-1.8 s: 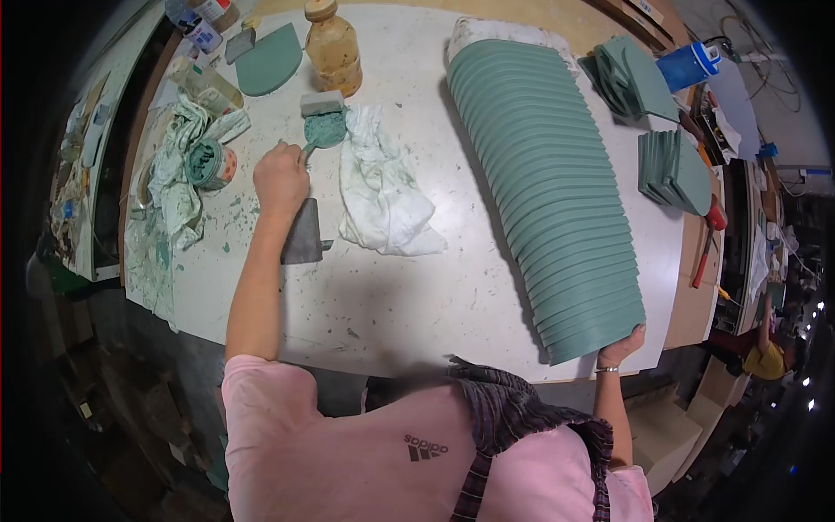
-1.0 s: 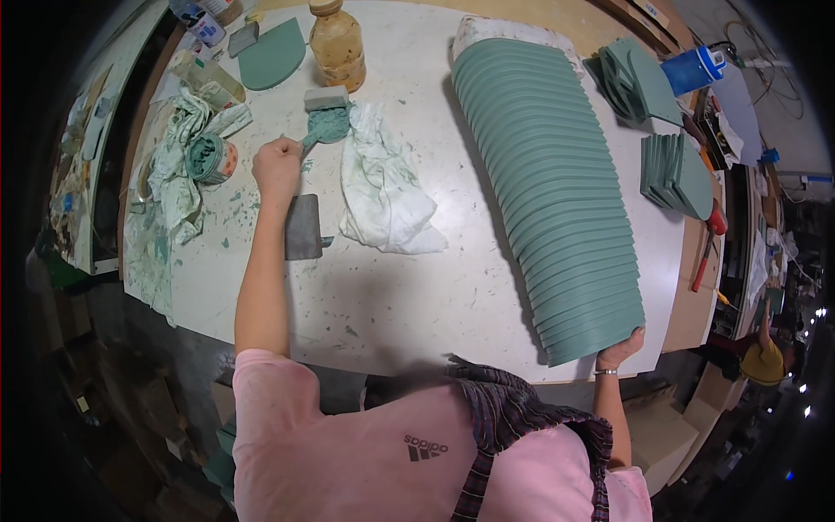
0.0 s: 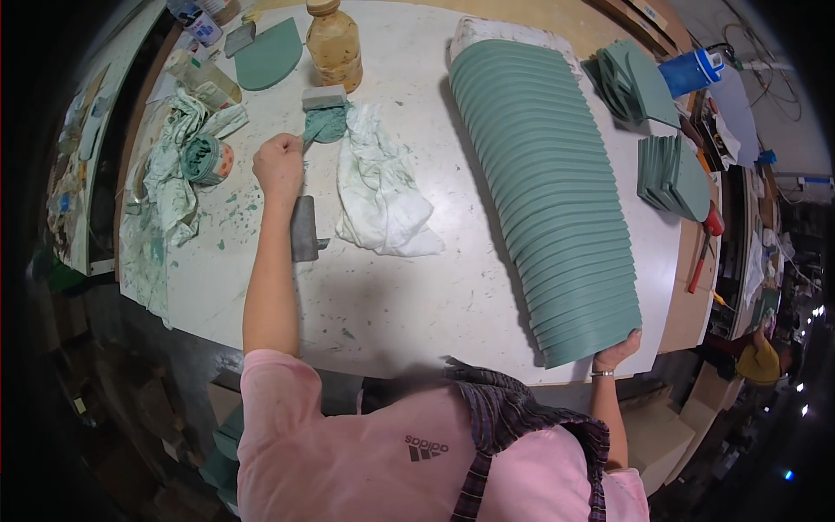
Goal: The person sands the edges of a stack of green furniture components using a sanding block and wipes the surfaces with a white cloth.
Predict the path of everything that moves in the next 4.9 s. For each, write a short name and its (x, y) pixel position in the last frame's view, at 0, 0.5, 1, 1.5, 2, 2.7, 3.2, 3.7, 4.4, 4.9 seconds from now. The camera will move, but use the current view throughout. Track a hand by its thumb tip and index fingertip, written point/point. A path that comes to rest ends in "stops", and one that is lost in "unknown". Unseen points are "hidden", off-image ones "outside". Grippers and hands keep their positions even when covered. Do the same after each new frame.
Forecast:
narrow metal putty knife: (307, 141) (307, 142) (306, 141) (311, 141) (311, 139) (312, 140) (311, 135) (409, 216) (591, 320) (638, 312)
long stack of green rounded panels: (553, 194) (552, 194) (553, 193) (554, 193) (553, 194) (553, 193) (551, 195) (546, 218) (580, 264) (586, 270)
left hand: (301, 140)/(299, 147) (299, 141)/(296, 145) (302, 142)/(303, 147) (302, 138)/(307, 143) (304, 138)/(303, 143) (303, 142)/(304, 146) (298, 141)/(302, 144) (399, 223)/(411, 232) (586, 319)/(593, 304) (637, 301)/(645, 303)
right hand: (632, 324)/(625, 317) (633, 326)/(624, 319) (635, 326)/(623, 319) (630, 323)/(625, 319) (631, 324)/(624, 319) (628, 322)/(623, 320) (634, 329)/(622, 322) (631, 322)/(616, 325) (606, 332)/(602, 304) (590, 331)/(599, 306)

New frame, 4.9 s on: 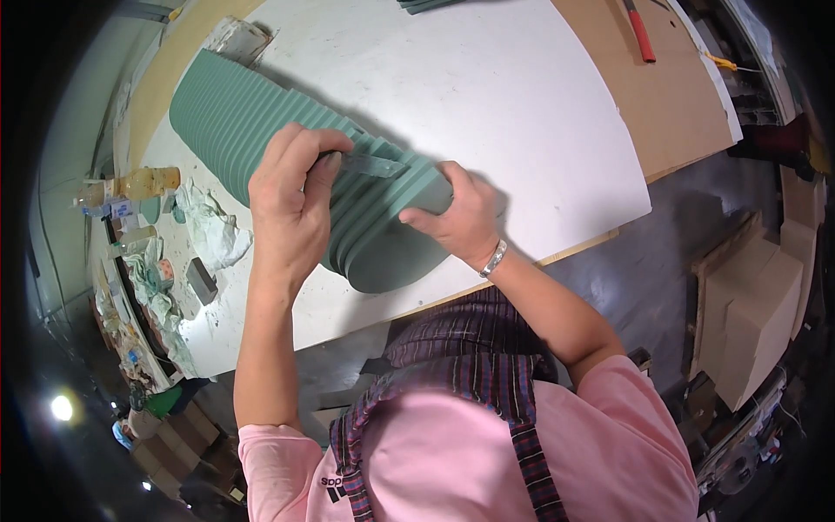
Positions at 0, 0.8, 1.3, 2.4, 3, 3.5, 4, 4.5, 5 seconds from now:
narrow metal putty knife: (359, 163) (366, 151) (364, 150) (359, 155) (371, 155) stops
left hand: (328, 158)/(343, 147) (335, 142)/(350, 134) (335, 144)/(350, 135) (330, 150)/(345, 142) (337, 146)/(353, 136) stops

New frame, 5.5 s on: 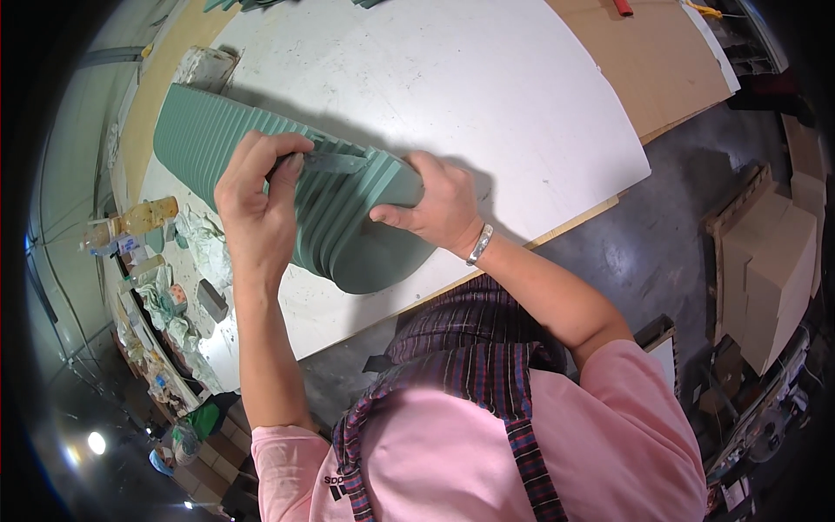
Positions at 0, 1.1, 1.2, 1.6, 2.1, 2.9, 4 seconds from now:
narrow metal putty knife: (322, 163) (328, 166) (328, 161) (328, 156) (279, 171) (332, 178) (266, 279)
left hand: (291, 160)/(302, 147) (297, 160)/(310, 148) (298, 160)/(311, 147) (299, 153)/(311, 140) (247, 187)/(262, 176) (300, 190)/(300, 182) (264, 296)/(271, 294)
right hand: (368, 223)/(411, 168) (367, 225)/(412, 170) (367, 224)/(412, 170) (367, 223)/(412, 168) (368, 222)/(408, 162) (372, 220)/(409, 161) (389, 207)/(423, 157)

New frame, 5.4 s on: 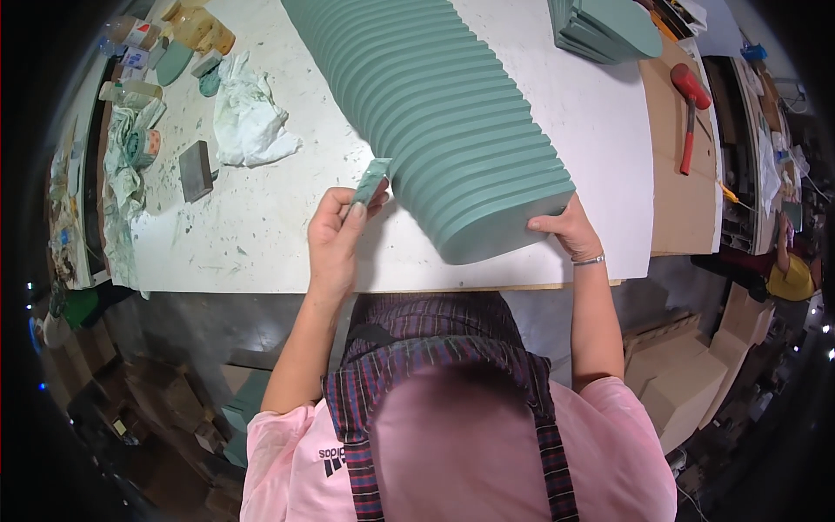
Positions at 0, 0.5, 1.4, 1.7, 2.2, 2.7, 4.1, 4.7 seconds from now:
narrow metal putty knife: (368, 185) (381, 183) (302, 72) (304, 69) (310, 71) (309, 68) (304, 52) (302, 50)
long stack of green rounded panels: (431, 115) (433, 112) (416, 94) (414, 91) (415, 94) (416, 93) hidden hidden
left hand: (361, 204)/(368, 199) (371, 198)/(377, 196) (282, 83)/(283, 94) (284, 80)/(285, 89) (288, 79)/(290, 85) (286, 76)/(291, 80) (283, 51)/(287, 47) (282, 52)/(286, 47)
right hand: (528, 221)/(528, 178) (534, 226)/(530, 175) (537, 236)/(527, 193) stops

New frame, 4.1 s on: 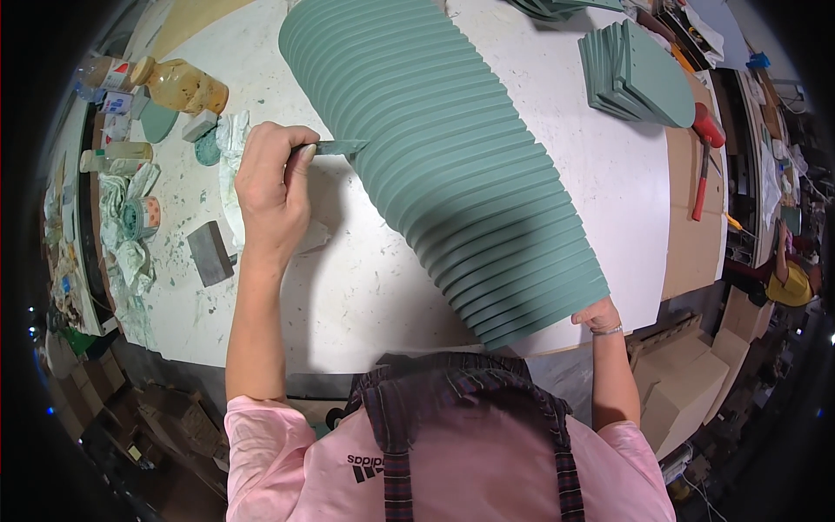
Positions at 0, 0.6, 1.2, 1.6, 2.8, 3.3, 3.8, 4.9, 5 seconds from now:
narrow metal putty knife: (330, 147) (327, 145) (328, 147) (323, 141) (368, 68) (390, 83) (513, 151) (542, 157) (540, 157)
long stack of green rounded panels: hidden hidden (443, 166) (442, 162) (435, 158) (438, 165) (446, 175) (474, 194) (475, 195)
left hand: (302, 145)/(307, 142) (302, 146)/(306, 143) (304, 148)/(310, 144) (297, 142)/(301, 136) (339, 60)/(341, 55) (362, 70)/(365, 63) (491, 127)/(496, 122) (524, 131)/(541, 130) (522, 130)/(539, 129)

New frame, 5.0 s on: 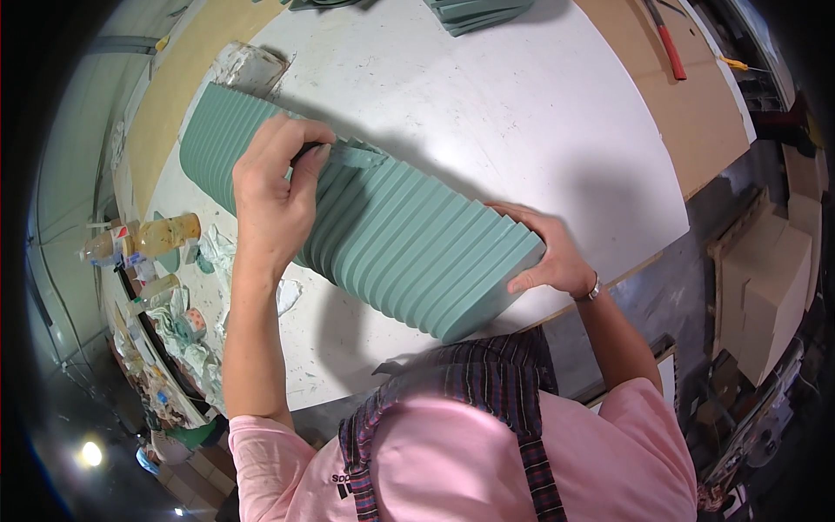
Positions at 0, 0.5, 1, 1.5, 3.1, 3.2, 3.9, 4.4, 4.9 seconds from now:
narrow metal putty knife: (346, 155) (341, 171) (344, 166) (336, 163) (263, 246) (262, 248) (399, 213) (424, 189) (414, 192)
long stack of green rounded panels: (355, 209) (354, 211) (355, 211) (355, 211) (353, 211) (352, 211) (363, 218) stops
left hand: (310, 151)/(318, 139) (305, 166)/(313, 155) (313, 166)/(323, 156) (303, 164)/(312, 154) (237, 251)/(235, 243) (237, 255)/(235, 247) (369, 208)/(373, 203) (394, 187)/(403, 180) (379, 190)/(388, 183)

